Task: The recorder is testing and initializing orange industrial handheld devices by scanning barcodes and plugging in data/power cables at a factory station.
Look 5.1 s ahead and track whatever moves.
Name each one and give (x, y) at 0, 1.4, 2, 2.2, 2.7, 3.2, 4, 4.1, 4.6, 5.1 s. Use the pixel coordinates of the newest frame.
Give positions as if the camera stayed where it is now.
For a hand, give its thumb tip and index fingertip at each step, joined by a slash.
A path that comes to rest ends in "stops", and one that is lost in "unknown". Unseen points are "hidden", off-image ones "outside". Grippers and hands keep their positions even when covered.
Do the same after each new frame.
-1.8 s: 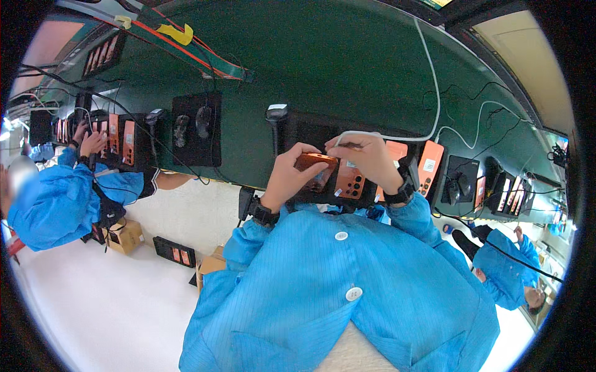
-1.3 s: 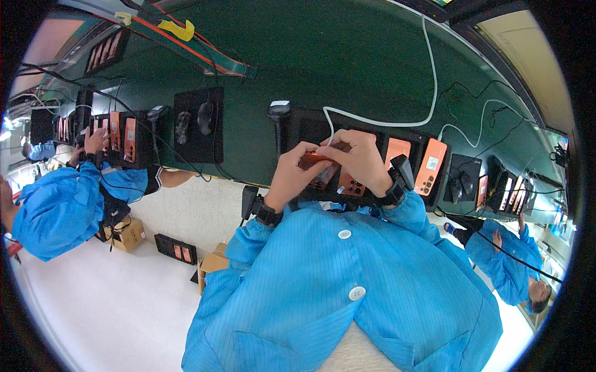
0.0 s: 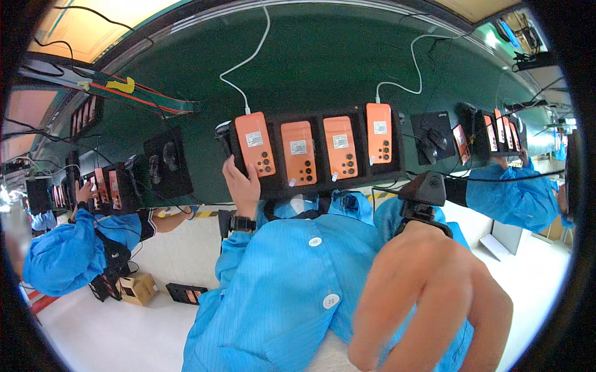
left hand: (249, 164)/(231, 155) (233, 166)/(222, 161) stops

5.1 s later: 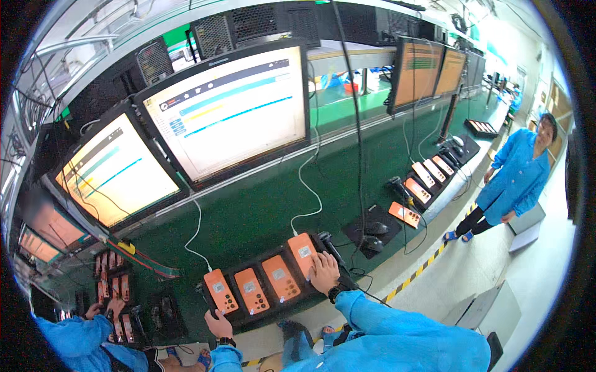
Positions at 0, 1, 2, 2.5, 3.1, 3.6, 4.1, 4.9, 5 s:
orange handheld device: (221, 291) (220, 291) (200, 291) (183, 288) (168, 291) (171, 282) (180, 276) (241, 281) (248, 280)
orange handheld device: (251, 290) (251, 290) (240, 290) (220, 291) (204, 293) (205, 286) (213, 283) (268, 282) (274, 280)
orange handheld device: (280, 278) (280, 277) (270, 274) (252, 277) (239, 278) (240, 276) (247, 275) (294, 270) (301, 270)
orange handheld device: (304, 255) (305, 255) (302, 243) (286, 250) (270, 251) (271, 251) (279, 252) (315, 249) (322, 248)
black four-slot tray: (266, 285) (266, 285) (256, 282) (238, 285) (223, 287) (223, 283) (231, 282) (282, 277) (288, 277)
left hand: (216, 311)/(209, 310) (216, 310)/(210, 309) (204, 313)/(198, 306) (186, 310)/(180, 304) (166, 313)/(162, 310) (166, 304)/(164, 300) (175, 299)/(170, 297) (238, 302)/(226, 299) (247, 303)/(232, 299)
right hand: (313, 268)/(316, 255) (332, 265)/(335, 252) (349, 252)/(349, 235) (338, 263)/(338, 244) (317, 268)/(318, 248) (315, 274)/(317, 254) (322, 275)/(325, 256) (345, 260)/(349, 249) (350, 262)/(354, 249)

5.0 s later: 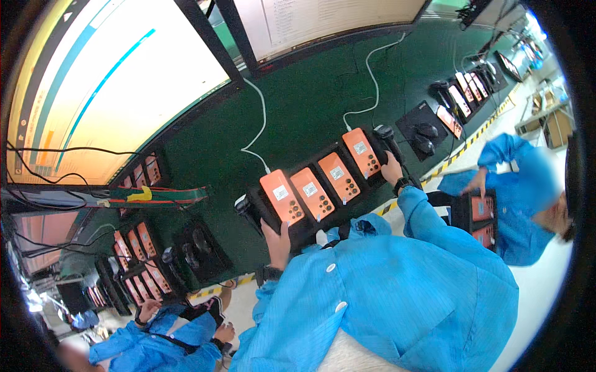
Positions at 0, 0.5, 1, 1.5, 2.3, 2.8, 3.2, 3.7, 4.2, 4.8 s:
orange handheld device: (312, 193) (299, 192) stops
black barcode scanner: (246, 208) (246, 208) (246, 208) (246, 208) (246, 208) (246, 208) (246, 208) (246, 208) (225, 216) hidden
left hand: (284, 224)/(263, 220) (303, 223)/(283, 218) (303, 221)/(285, 218) (312, 221)/(308, 207) (358, 203)/(353, 201) (346, 205)/(341, 203) (271, 225)/(264, 225) (265, 225)/(258, 224) (238, 219)/(228, 221) (202, 151)/(206, 160)
right hand: (383, 166)/(387, 151) (356, 175)/(351, 167) (358, 188)/(356, 185) (356, 194)/(351, 191) (404, 211)/(402, 209) (406, 209)/(402, 206) (356, 196)/(353, 191) (343, 198)/(343, 194) (336, 202)/(336, 198) (348, 204)/(348, 200)

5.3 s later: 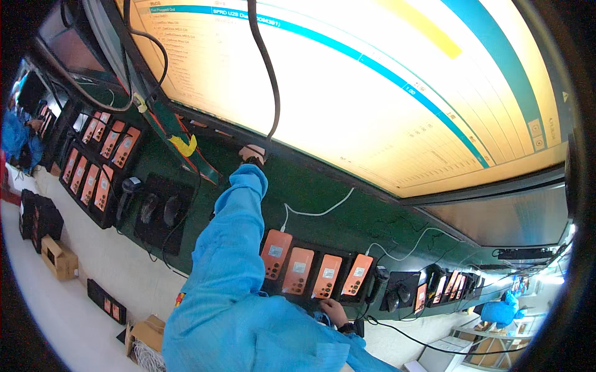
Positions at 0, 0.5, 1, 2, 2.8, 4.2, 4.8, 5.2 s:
white data cable: (416, 244) (416, 244) (414, 246) (426, 262) (407, 260) (423, 250) (417, 253) (413, 256)
black barcode scanner: (379, 280) (379, 280) (379, 280) (380, 276) (332, 288) (379, 264) stops
left hand: (260, 149)/(251, 145) (252, 139)/(257, 141) (250, 210)/(250, 208) (329, 270)/(332, 242) (328, 274)/(332, 246) (330, 264)/(331, 248) (338, 260)/(332, 254) (339, 281)/(337, 267)
right hand: (321, 304)/(322, 303) (319, 299)/(319, 298) (347, 282)/(348, 281) (376, 281)/(385, 284) (324, 299)/(338, 295) (371, 268)/(379, 268) (360, 273)/(359, 271) (344, 273)/(341, 270)

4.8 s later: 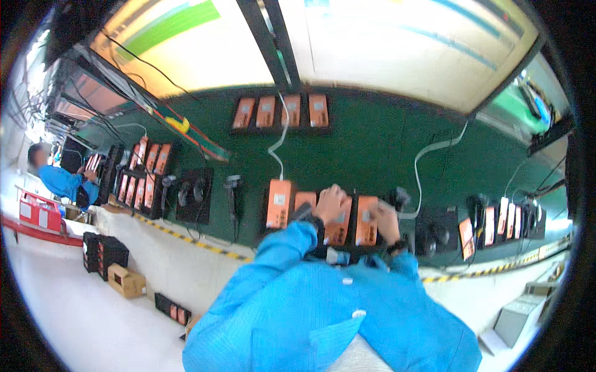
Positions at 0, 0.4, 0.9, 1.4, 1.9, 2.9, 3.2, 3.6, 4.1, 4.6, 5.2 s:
orange handheld device: (304, 205) (304, 205) (304, 205) (304, 205) (304, 205) (304, 205) (304, 205) (304, 205) (304, 205) (304, 205) (305, 222)
orange handheld device: (338, 221) (339, 221) (338, 219) (340, 209) stops
white data cable: (278, 142) (278, 142) (278, 142) (278, 142) (282, 154) (306, 152) (302, 148) (310, 152) (314, 154) (323, 159) (344, 161)
white data cable: (416, 167) (400, 166) (393, 162) stops
black barcode scanner: (233, 191) (233, 191) (233, 191) (233, 191) (232, 193) (265, 232) (284, 232) (295, 227) (296, 230) (274, 213) (245, 189)
left hand: (348, 203)/(343, 199) (346, 218)/(342, 205) (338, 213)/(332, 199) (262, 211)/(257, 194) (240, 214)/(234, 212) (274, 245)/(271, 240) (294, 244)/(287, 239) (304, 235)/(300, 233) (305, 237)/(302, 243) (285, 220)/(277, 222) (292, 218)/(289, 199)
right hand: (371, 209)/(371, 208) (346, 208)/(345, 207) (343, 212)/(342, 209) (307, 188)/(310, 180) (282, 186)/(288, 189) (308, 210)/(316, 195) (307, 207)/(315, 191) (309, 210)/(318, 194) (319, 199)/(320, 195) (314, 215)/(321, 206) (318, 218)/(328, 211)

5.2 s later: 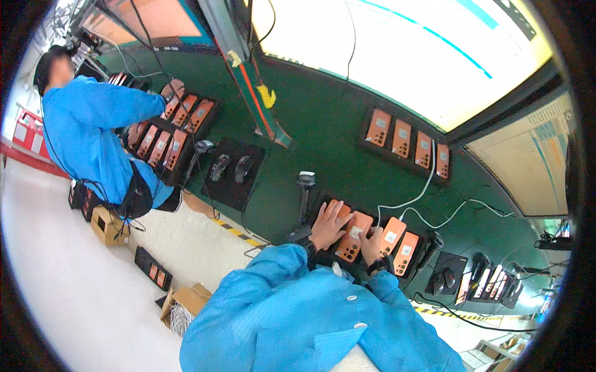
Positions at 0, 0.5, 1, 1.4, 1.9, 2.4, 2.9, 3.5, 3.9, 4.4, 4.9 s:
white data cable: (417, 197) (418, 206) (428, 208) (425, 208) (407, 190) (407, 190) (407, 190) (407, 190) (407, 190) (407, 190) hidden
left hand: (343, 229)/(348, 210) (363, 231)/(365, 223) (364, 243)/(365, 236) (364, 244)/(364, 238) (365, 225)/(363, 218) (379, 273)/(379, 268) (421, 313)/(422, 308) (462, 304)/(461, 302) (460, 307)/(458, 305) (494, 266)/(492, 264) (492, 260)/(489, 262)
right hand: (360, 234)/(371, 230) (370, 237)/(371, 234) (371, 235)/(370, 231) (370, 237)/(368, 234) (369, 248)/(376, 239) (391, 316)/(390, 313) (426, 326)/(421, 324) (464, 314)/(460, 314) (496, 266)/(494, 267) (501, 265)/(500, 265) (506, 274)/(505, 273)

